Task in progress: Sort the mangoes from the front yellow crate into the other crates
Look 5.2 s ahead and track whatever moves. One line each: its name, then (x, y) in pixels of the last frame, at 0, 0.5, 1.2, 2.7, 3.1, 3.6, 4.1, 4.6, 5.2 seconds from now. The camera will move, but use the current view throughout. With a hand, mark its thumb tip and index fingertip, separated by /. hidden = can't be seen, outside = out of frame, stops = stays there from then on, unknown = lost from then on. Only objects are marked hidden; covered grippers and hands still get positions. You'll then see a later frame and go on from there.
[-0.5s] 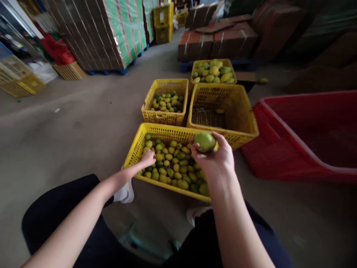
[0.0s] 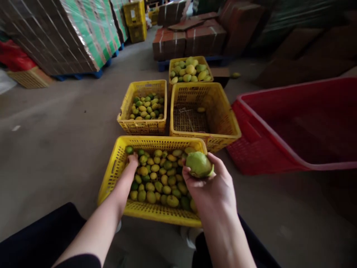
green mango: (199, 164) (228, 179) (145, 205) (144, 166) (126, 178) (137, 157) (113, 153) (98, 172) (89, 160)
pale yellow-green mango: hidden hidden (100, 196) (106, 165) (106, 171) (107, 171) (91, 191) (106, 191) (114, 164)
left hand: (143, 152)/(143, 155) (145, 155)/(140, 160) (107, 178)/(118, 164) (102, 144)/(113, 146) (104, 148)/(109, 151) (110, 151)/(113, 148) (101, 148)/(110, 152) (80, 153)/(95, 155) (86, 156)/(88, 145)
right hand: (205, 154)/(203, 155) (233, 168)/(229, 167) (146, 178)/(141, 180) (142, 146)/(142, 156) (120, 170)/(129, 169) (136, 142)/(138, 146) (80, 198)/(96, 167) (118, 173)/(132, 155) (107, 159)/(134, 143)

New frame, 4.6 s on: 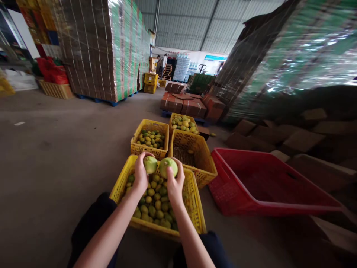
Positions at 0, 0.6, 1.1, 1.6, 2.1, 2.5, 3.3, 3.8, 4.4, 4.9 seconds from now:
green mango: (150, 165) (152, 156) (154, 154) (153, 154) (154, 160) (153, 160) (154, 167) (158, 226) (150, 144) (144, 135)
pale yellow-green mango: (168, 168) (167, 160) (169, 162) (165, 162) (168, 167) (168, 166) (177, 175) (184, 179) (189, 189) (161, 219)
left hand: (144, 152)/(149, 155) (154, 153)/(150, 149) (154, 153)/(151, 150) (148, 147)/(152, 146) (148, 151)/(147, 152) (151, 153)/(152, 157) (152, 159)/(162, 165) (168, 214)/(168, 224) (141, 142)/(142, 145) (126, 207)/(125, 204)
right hand: (168, 164)/(170, 160) (160, 158)/(167, 155) (158, 162)/(166, 160) (172, 156)/(167, 157) (179, 157)/(169, 162) (181, 160)/(171, 163) (189, 163)/(176, 168) (192, 178)/(188, 174) (199, 189)/(196, 188) (158, 212)/(157, 217)

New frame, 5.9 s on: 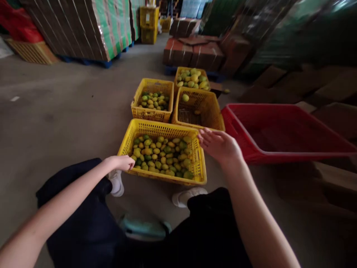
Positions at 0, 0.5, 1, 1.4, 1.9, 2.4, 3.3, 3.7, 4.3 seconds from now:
pale yellow-green mango: (185, 98) (180, 117) (180, 117) (180, 117) (180, 117) (180, 117) (180, 117) (180, 117) hidden
yellow mango: hidden hidden hidden (182, 127) (230, 154) (251, 159) (205, 142) (189, 132) (187, 127)
dark green mango: hidden hidden hidden hidden hidden hidden (180, 135) (169, 127) (173, 127)
left hand: (126, 167)/(130, 172) (142, 158)/(143, 156) (144, 158)/(141, 151) (182, 135)/(183, 124) (146, 163)/(148, 161) (150, 158)/(152, 156) (184, 143)/(177, 133) (172, 133)/(169, 127) (178, 134)/(175, 123)
right hand: (210, 134)/(207, 128) (222, 138)/(224, 134) (232, 136)/(234, 135) (209, 129)/(200, 132) (234, 138)/(227, 140) (253, 143)/(247, 146) (213, 133)/(209, 134) (197, 124)/(191, 126) (194, 120)/(187, 122)

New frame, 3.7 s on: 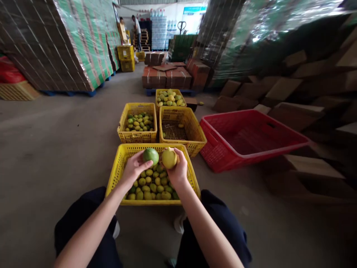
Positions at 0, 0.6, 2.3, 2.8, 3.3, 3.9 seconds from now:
yellow mango: (169, 158) (167, 152) (152, 151) (155, 151) (144, 156) (148, 160)
dark green mango: (151, 156) (154, 156) (134, 151) (139, 152) (128, 153) (131, 154)
left hand: (153, 163)/(151, 154) (158, 163)/(155, 151) (135, 156)/(133, 144) (134, 149)/(139, 149) (122, 144)/(130, 140) (125, 146)/(130, 147)
right hand: (174, 150)/(170, 151) (171, 146)/(166, 148) (149, 154)/(155, 143) (159, 144)/(154, 149) (142, 159)/(146, 148) (148, 148)/(147, 153)

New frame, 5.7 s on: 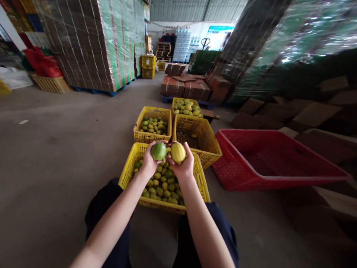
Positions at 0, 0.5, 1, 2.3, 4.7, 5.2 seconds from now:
yellow mango: (178, 153) (181, 151) (174, 152) (176, 151) (180, 126) (186, 133)
dark green mango: (159, 151) (159, 149) (157, 148) (159, 147) (145, 128) (145, 128)
left hand: (156, 141)/(165, 143) (155, 141)/(159, 135) (151, 139)/(155, 139) (157, 143)/(161, 136) (139, 190)/(137, 191) unknown
right hand: (183, 141)/(174, 142) (191, 146)/(188, 140) (182, 145)/(180, 142) (189, 150)/(185, 143) (229, 174)/(223, 164) (213, 171)/(211, 164)

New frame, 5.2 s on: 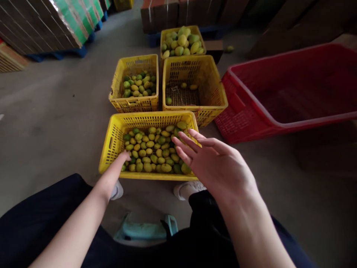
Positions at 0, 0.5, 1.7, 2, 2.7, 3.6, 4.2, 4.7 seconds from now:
yellowish mango: hidden hidden (203, 146) (191, 140) hidden (94, 140) (132, 127) (136, 141)
light green mango: hidden (122, 167) (122, 167) (128, 160) (101, 138) (64, 143) (103, 124) (107, 136)
right hand: (198, 140)/(197, 129) (196, 135)/(197, 126) (201, 130)/(203, 128) (189, 127)/(192, 123) unknown

